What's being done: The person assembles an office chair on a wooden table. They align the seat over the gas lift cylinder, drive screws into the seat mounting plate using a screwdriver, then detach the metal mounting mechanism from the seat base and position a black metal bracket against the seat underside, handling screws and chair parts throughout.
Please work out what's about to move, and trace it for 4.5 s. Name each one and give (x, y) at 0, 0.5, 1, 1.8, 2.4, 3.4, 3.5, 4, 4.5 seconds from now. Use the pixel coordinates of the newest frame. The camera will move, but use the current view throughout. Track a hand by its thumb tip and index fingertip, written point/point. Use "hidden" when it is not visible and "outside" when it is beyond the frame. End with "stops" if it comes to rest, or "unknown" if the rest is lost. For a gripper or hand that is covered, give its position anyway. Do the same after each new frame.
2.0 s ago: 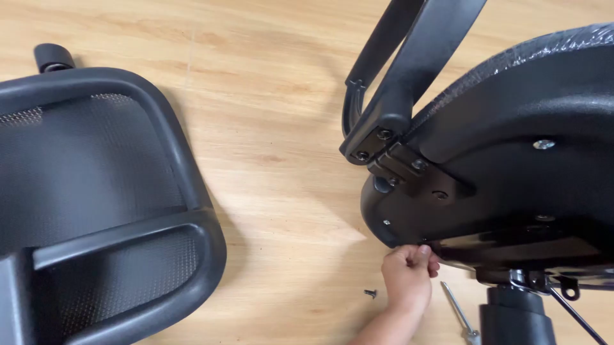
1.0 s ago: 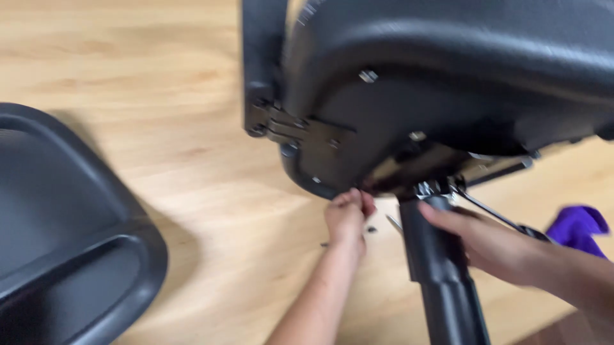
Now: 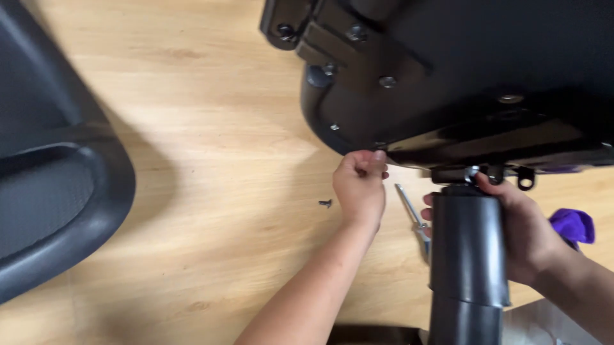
small black screw: (381, 149) (377, 147) (377, 149) (370, 154) (379, 152) (372, 153) (375, 154) (375, 152) (373, 158)
left hand: (381, 152)/(380, 159) (375, 157)/(372, 155) (372, 157)/(371, 152) (368, 157)/(365, 153) (372, 172)/(373, 158) (372, 163)/(376, 167) (375, 161)/(382, 168) (380, 158)/(377, 169) (372, 162)/(372, 171)
right hand: (484, 173)/(429, 201) (478, 178)/(428, 204) (487, 180)/(443, 200) (493, 179)/(460, 185) (509, 166)/(467, 172) (499, 171)/(460, 178) (498, 170)/(461, 176) (527, 158)/(492, 159) (424, 239)/(424, 225)

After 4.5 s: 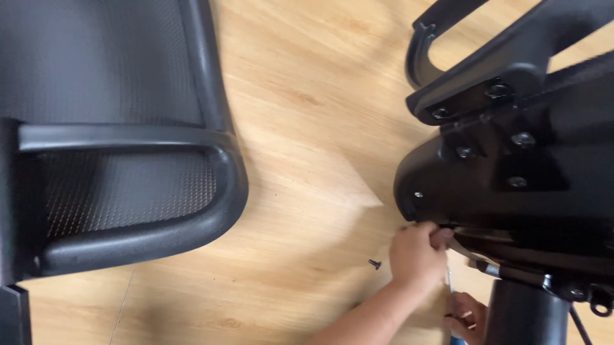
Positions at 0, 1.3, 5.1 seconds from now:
blue-handled screwdriver: (453, 307) (438, 303) (434, 298)
left hand: (448, 232)/(443, 240) (446, 231)/(447, 237) (459, 271)/(440, 273)
right hand: (446, 316)/(449, 302) (448, 301)/(428, 273) unknown

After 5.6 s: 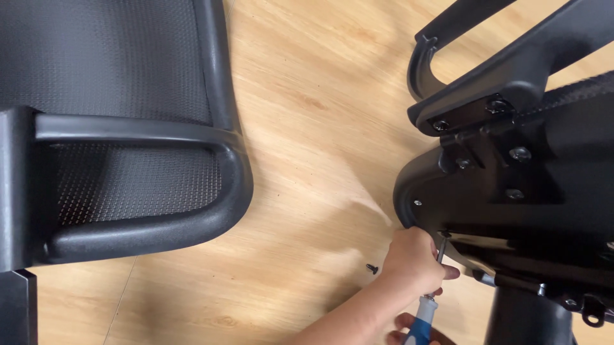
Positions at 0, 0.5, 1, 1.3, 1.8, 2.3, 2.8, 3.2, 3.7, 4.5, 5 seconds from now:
blue-handled screwdriver: (428, 301) (424, 301) (423, 288) (421, 278) (420, 278) (400, 270) (393, 266) (411, 282) (406, 284) (408, 286) (403, 285)
left hand: (455, 273)/(431, 268) (461, 274)/(433, 277) (422, 322)/(412, 320) (416, 298)/(415, 306) (407, 282)/(413, 301) (391, 281)/(378, 271) (385, 276)/(378, 263) (401, 289)/(407, 286) (398, 294)/(400, 291) (407, 296)/(399, 281) (402, 296)/(392, 279)
right hand: (428, 315)/(402, 319) (422, 334)/(401, 321) (463, 315)/(453, 302) (592, 342)/(584, 336) outside outside outside outside outside outside outside

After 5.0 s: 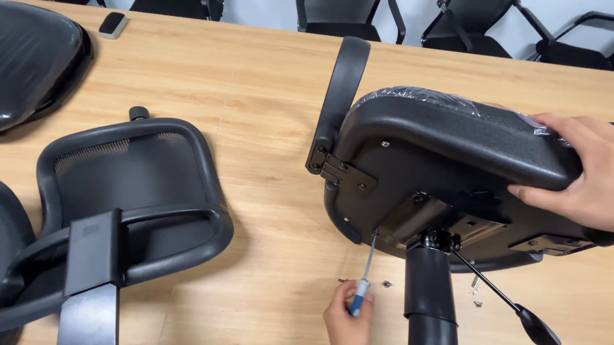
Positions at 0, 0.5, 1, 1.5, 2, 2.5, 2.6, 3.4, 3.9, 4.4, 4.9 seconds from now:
left hand: (362, 293)/(355, 284) (358, 295)/(367, 295) (354, 289)/(374, 294) (354, 301)/(356, 301) (350, 296)/(341, 292) (361, 302)/(359, 296) (349, 299)/(353, 296) unknown
right hand: (517, 189)/(537, 118) (519, 189)/(539, 118) (517, 192)/(536, 121) (509, 197)/(527, 128) (519, 197)/(540, 124) (518, 200)/(537, 126) (518, 202)/(536, 128) (517, 198)/(539, 126) (517, 198)/(536, 125) stops

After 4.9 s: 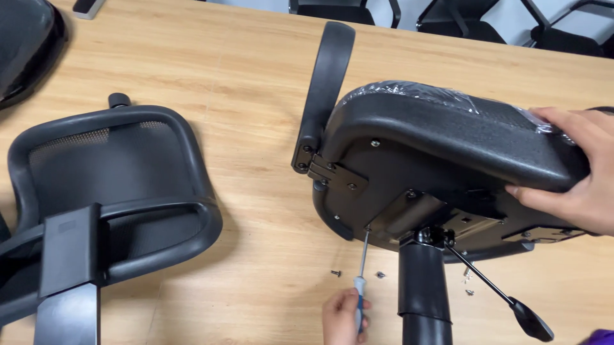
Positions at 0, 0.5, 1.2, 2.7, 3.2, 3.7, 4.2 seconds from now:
blue-handled screwdriver: (360, 282) (362, 283) (359, 287) (466, 333) (424, 313) (412, 316) (412, 316)
left hand: (351, 289)/(366, 294) (350, 289)/(361, 294) (355, 292)/(358, 294) (346, 295)/(343, 286) (348, 314)/(344, 298) (350, 309)/(347, 299) (351, 281)/(357, 250)
right hand: (518, 187)/(538, 112) (515, 187)/(539, 111) (515, 195)/(536, 119) (589, 312)/(603, 317) (530, 301)/(533, 296) (521, 294)/(518, 282) (517, 286)/(512, 274)

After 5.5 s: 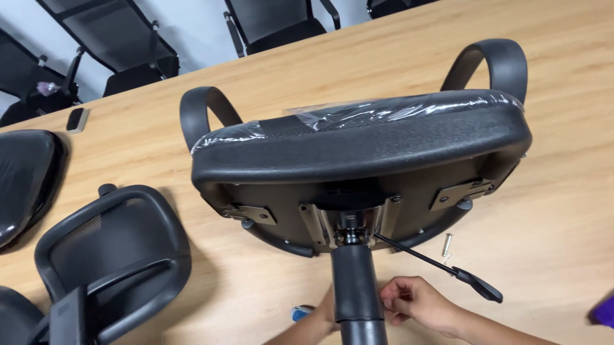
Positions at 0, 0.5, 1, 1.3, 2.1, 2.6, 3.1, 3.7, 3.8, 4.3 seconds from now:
office chair seat with gas lift: (355, 172) (355, 172) (367, 168) (369, 165) (366, 166) (358, 162) (360, 166) (358, 166) (350, 164) (347, 166)
small black screw: hidden (393, 262) (399, 262) (399, 263) (403, 245) (401, 246) (406, 239) hidden hidden hidden
left hand: (361, 283)/(368, 286) (394, 192)/(390, 166) (386, 173)/(381, 91) (374, 165)/(376, 91) (349, 149)/(365, 109) (349, 146)/(352, 108) (339, 152)/(360, 112) (344, 159)/(351, 108) (351, 164)/(349, 102) (339, 160)/(344, 101)
right hand: (388, 302)/(385, 303) (394, 273)/(396, 269) (400, 266)/(397, 262) (401, 266)/(400, 264) (408, 254)/(405, 254) (403, 256)/(404, 253) (411, 246)/(410, 246) (416, 228)/(416, 223) (412, 232)/(411, 227) (391, 231)/(390, 237)

